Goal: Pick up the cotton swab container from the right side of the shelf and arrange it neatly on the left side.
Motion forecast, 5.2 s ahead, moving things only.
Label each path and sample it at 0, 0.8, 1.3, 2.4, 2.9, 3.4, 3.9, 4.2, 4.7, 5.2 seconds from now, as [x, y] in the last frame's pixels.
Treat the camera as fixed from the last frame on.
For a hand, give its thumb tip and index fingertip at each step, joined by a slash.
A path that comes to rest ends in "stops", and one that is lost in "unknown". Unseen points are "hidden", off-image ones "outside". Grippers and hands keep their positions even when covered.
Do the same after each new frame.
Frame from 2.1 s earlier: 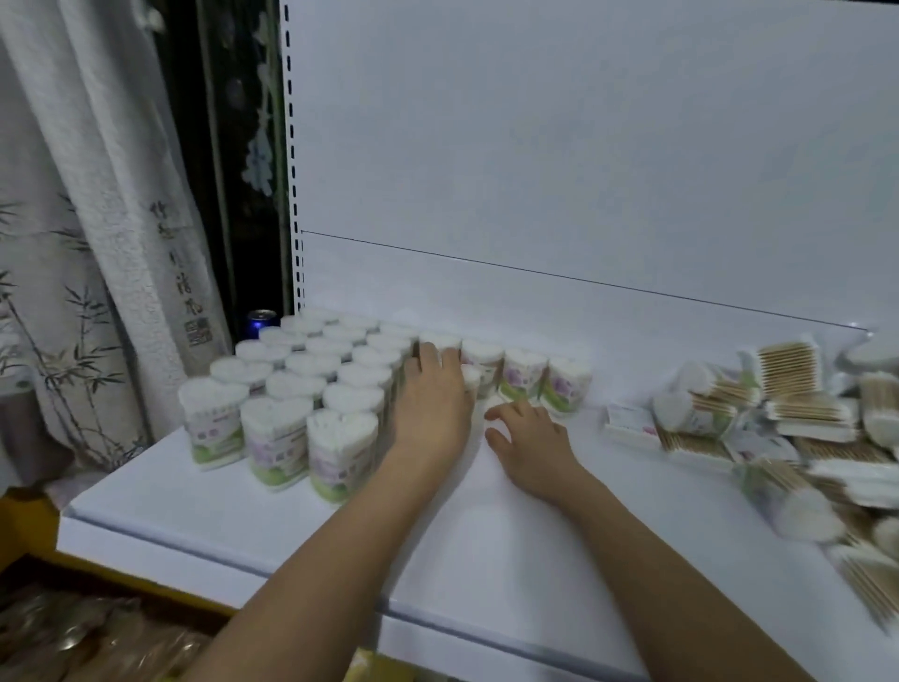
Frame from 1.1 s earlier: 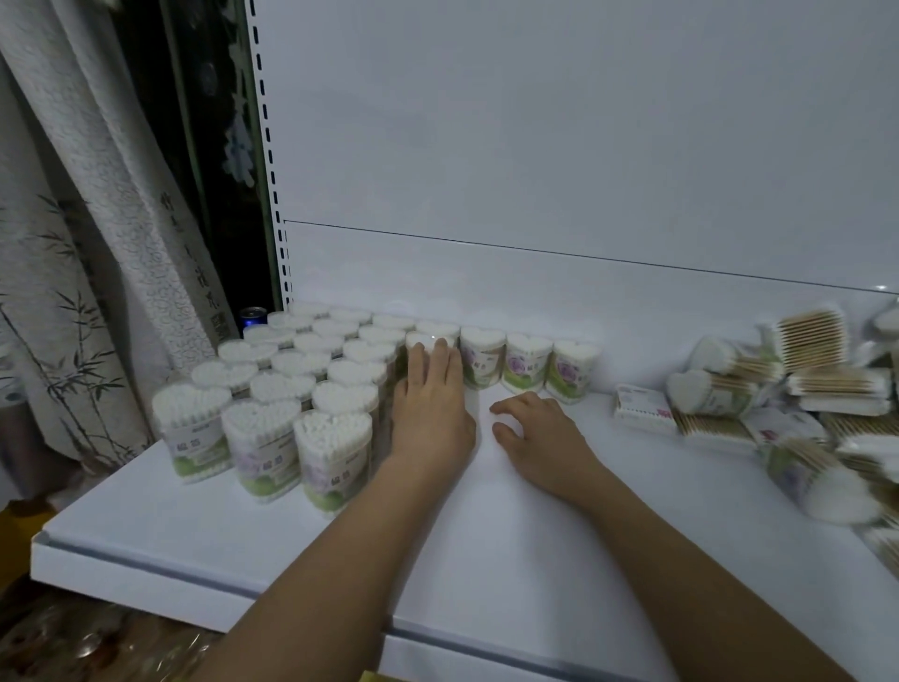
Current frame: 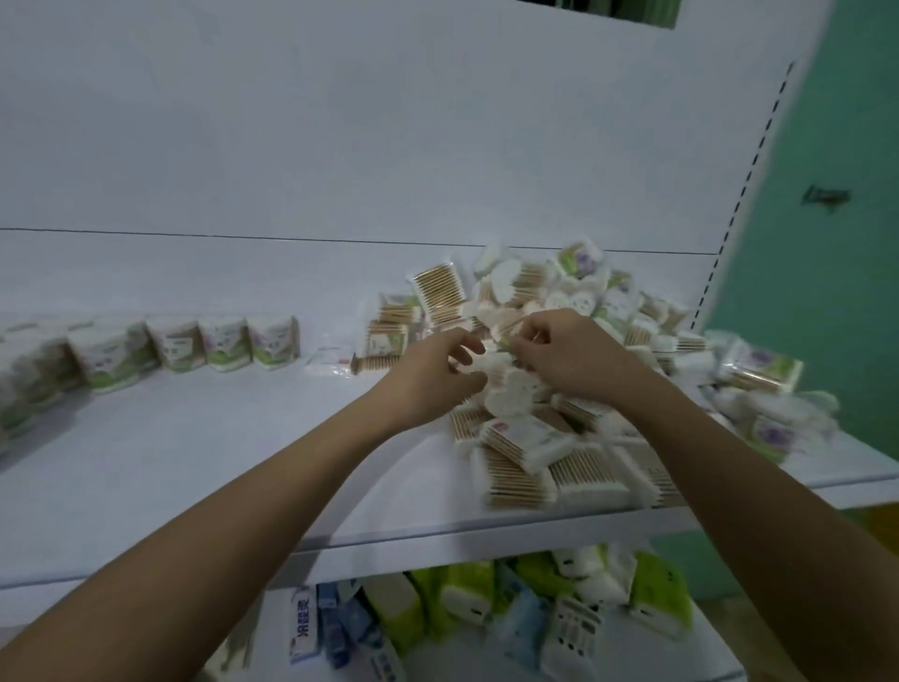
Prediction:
heart-shaped cotton swab container: [492, 366] [482, 351] [359, 340] [117, 365] [67, 365] [69, 364] [61, 362] [76, 365] stops
heart-shaped cotton swab container: [506, 394] [506, 394] [506, 394] [506, 394] [506, 394] [506, 394] [506, 394] [506, 394] [506, 394] [430, 383]
left hand: [485, 374]/[486, 349] [480, 342]/[462, 303] [340, 341]/[326, 315] [122, 402]/[123, 361] [99, 407]/[81, 351] [94, 410]/[89, 346] [101, 411]/[78, 343] [139, 398]/[144, 362] [364, 358]/[370, 334] [429, 384]/[434, 364]
right hand: [508, 335]/[518, 354] [517, 357]/[517, 328] [371, 337]/[376, 308] [181, 404]/[176, 396] [180, 403]/[188, 389] [175, 401]/[186, 402] [171, 399]/[184, 398] [190, 377]/[190, 391] [397, 330]/[404, 348] [466, 352]/[472, 364]

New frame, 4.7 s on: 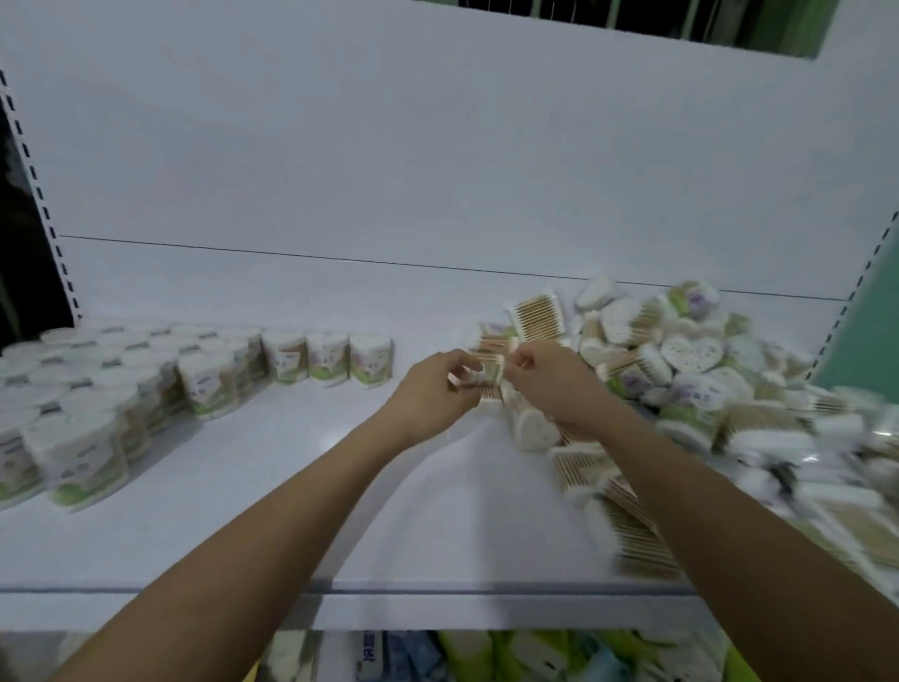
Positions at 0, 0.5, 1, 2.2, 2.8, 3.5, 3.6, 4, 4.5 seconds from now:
heart-shaped cotton swab container: [530, 420] [534, 420] [495, 376] [229, 407] [187, 387] [190, 396] stops
left hand: [477, 390]/[482, 366] [533, 421]/[537, 400] [476, 358]/[480, 362] [221, 415]/[211, 388] [178, 472]/[189, 403] [266, 438]/[292, 421] [290, 437]/[313, 425] [418, 358]/[436, 356] [631, 315]/[622, 283]
right hand: [509, 363]/[515, 382] [579, 393]/[584, 405] [496, 414]/[497, 359] [285, 435]/[293, 411] [289, 436]/[293, 415] [318, 394]/[308, 398] [326, 386]/[317, 397] [453, 353]/[457, 378] [669, 307]/[678, 326]

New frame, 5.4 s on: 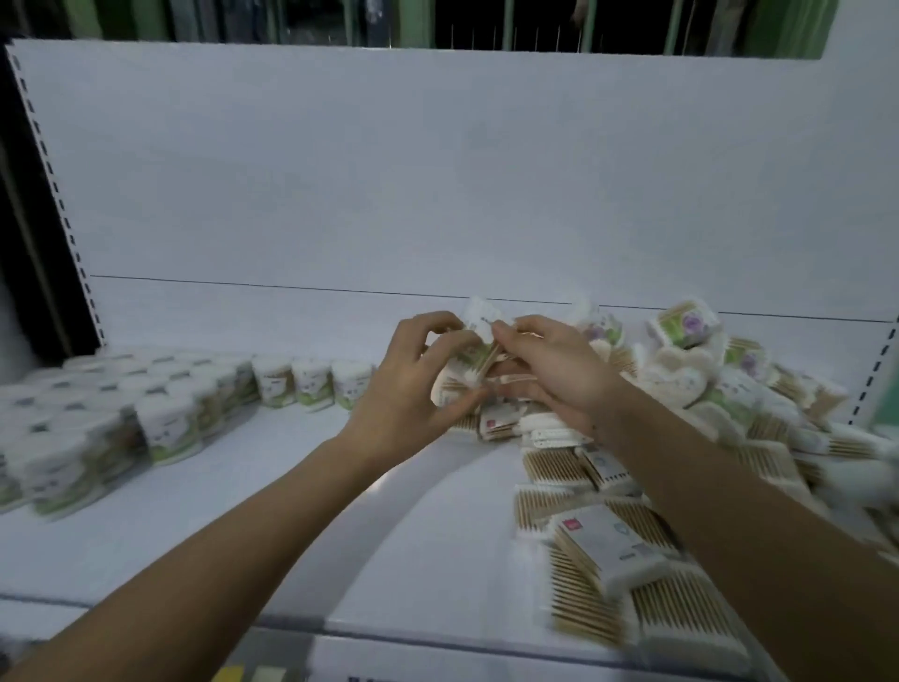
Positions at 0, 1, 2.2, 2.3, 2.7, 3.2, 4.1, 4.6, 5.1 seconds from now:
heart-shaped cotton swab container: [473, 345] [146, 474] [122, 439] stops
heart-shaped cotton swab container: [661, 446] [661, 446] [661, 446] [661, 446] [664, 444] [669, 441] [495, 457] [214, 513] [114, 493]
left hand: [479, 382]/[472, 336] [121, 494]/[134, 459] [278, 456]/[296, 421] [332, 480]/[353, 451] [571, 471]/[569, 441] [705, 469]/[658, 408] [514, 489]/[491, 401] [187, 509]/[200, 480] [69, 521]/[77, 485]
right hand: [493, 326]/[486, 337] [238, 480]/[233, 474] [322, 463]/[305, 485] [353, 482]/[341, 506] [640, 444]/[645, 475] [804, 456]/[805, 480] [505, 455]/[510, 414] [217, 493]/[225, 464] [211, 487]/[215, 479]

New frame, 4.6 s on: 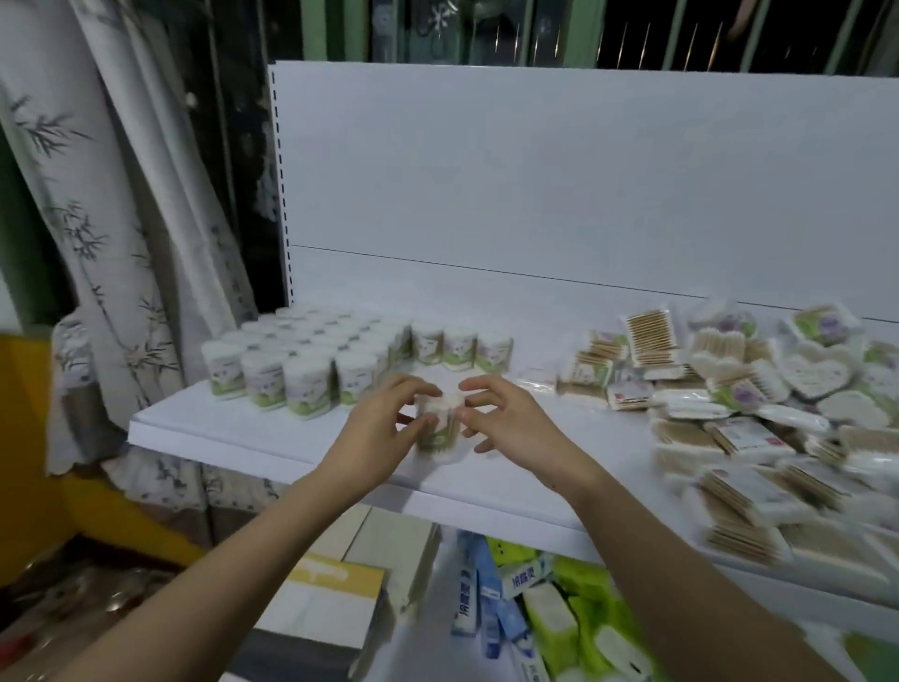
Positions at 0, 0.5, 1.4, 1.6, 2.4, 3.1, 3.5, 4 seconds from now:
heart-shaped cotton swab container: [438, 423] [342, 401] [347, 376] [351, 375] [348, 397] [345, 396] [346, 391] [350, 390]
left hand: [436, 413]/[444, 395] [335, 417]/[344, 391] [349, 406]/[338, 366] [362, 397]/[342, 382] [359, 400]/[364, 362] [342, 409]/[354, 370] [349, 402]/[363, 357] [346, 407]/[346, 378]
right hand: [457, 405]/[456, 387] [413, 411]/[411, 407] [417, 396]/[414, 380] [397, 382]/[394, 356] [384, 377]/[393, 361] [408, 377]/[376, 368] [398, 376]/[384, 370] [371, 397]/[374, 380]

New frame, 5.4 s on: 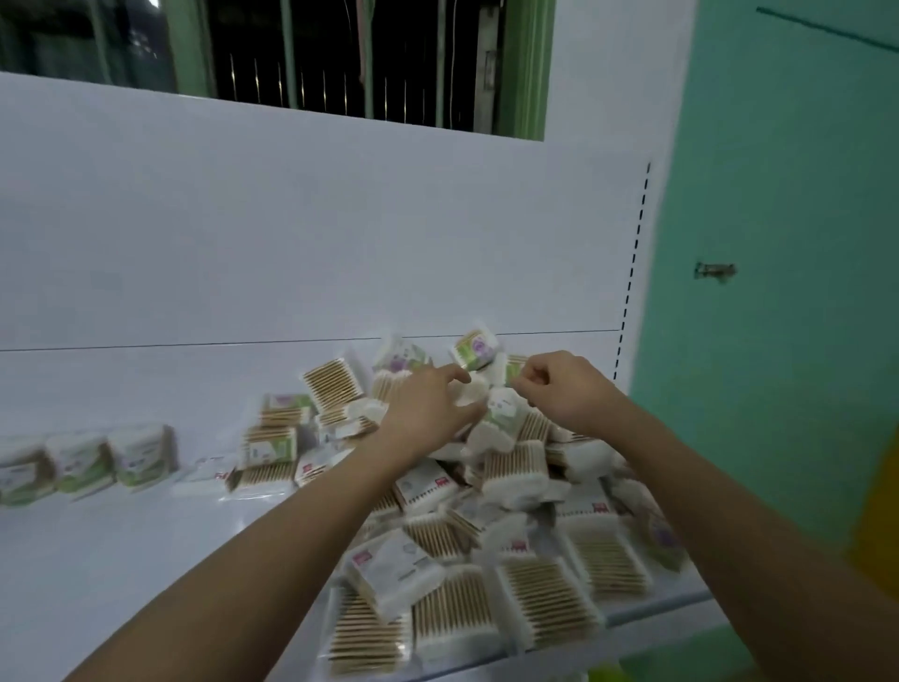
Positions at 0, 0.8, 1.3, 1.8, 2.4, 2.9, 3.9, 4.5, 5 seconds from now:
heart-shaped cotton swab container: [468, 389] [387, 363] [162, 424] [25, 496] [4, 466] [2, 477] stops
heart-shaped cotton swab container: [499, 419] [499, 419] [499, 419] [499, 419] [499, 419] [499, 419] [505, 409] [443, 390] [234, 438]
left hand: [487, 399]/[467, 374] [375, 310]/[377, 325] [154, 407]/[139, 387] outside outside [81, 466]/[96, 435] [522, 418]/[498, 388] [463, 411]/[438, 343] [252, 463]/[212, 404]
right hand: [513, 378]/[530, 398] [412, 369]/[405, 355] [198, 443]/[197, 431] [60, 536]/[63, 525] [73, 534]/[66, 522] [139, 463]/[128, 473] [543, 395]/[547, 414] [466, 374]/[458, 355] [240, 427]/[216, 409]

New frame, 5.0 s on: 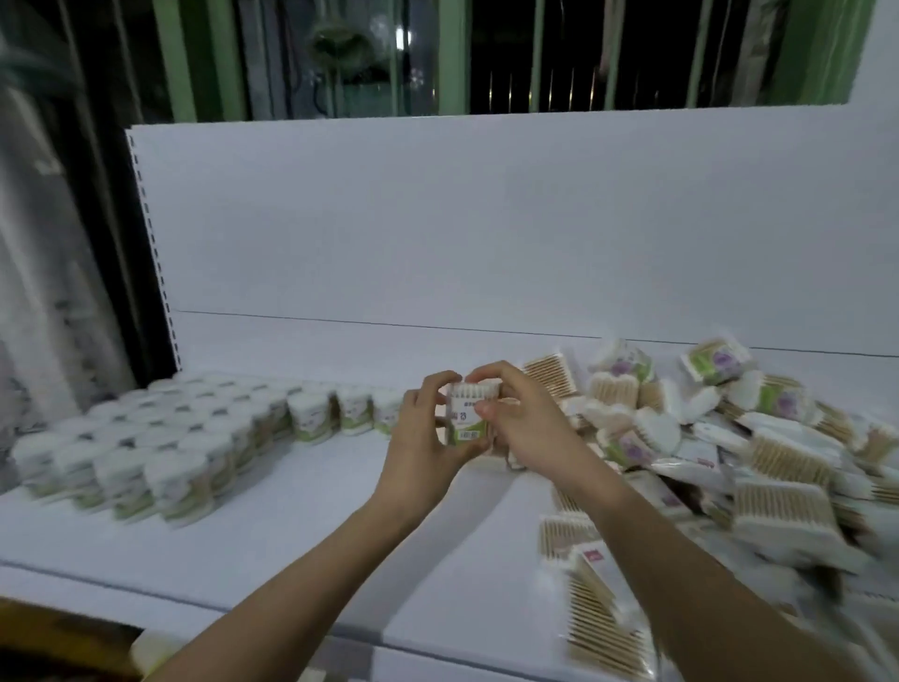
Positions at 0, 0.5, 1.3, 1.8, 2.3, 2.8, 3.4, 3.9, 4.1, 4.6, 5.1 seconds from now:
heart-shaped cotton swab container: [472, 412] [322, 437] [287, 418] [290, 430] [290, 430] [290, 430] [290, 430] [290, 430] [290, 430] hidden hidden
heart-shaped cotton swab container: [632, 442] [632, 442] [632, 442] [632, 442] [632, 442] [649, 427] [563, 388] [393, 418] [332, 438] [271, 437] [288, 442]
left hand: [492, 438]/[466, 380] [301, 451]/[306, 419] [284, 438]/[293, 405] [410, 422]/[410, 406] [598, 419]/[605, 388] [670, 452]/[657, 403] [549, 357]/[549, 352] [393, 409]/[381, 385] [328, 434]/[319, 408] [258, 448]/[269, 423] [268, 440]/[272, 422]
right hand: [481, 404]/[467, 385] [346, 458]/[359, 430] [359, 471]/[352, 462] [433, 425]/[429, 442] [648, 398]/[653, 419] [716, 425]/[717, 441] [561, 417]/[574, 378] [369, 451]/[399, 420] [321, 477]/[354, 438] [330, 464]/[312, 443] [317, 464]/[299, 433]

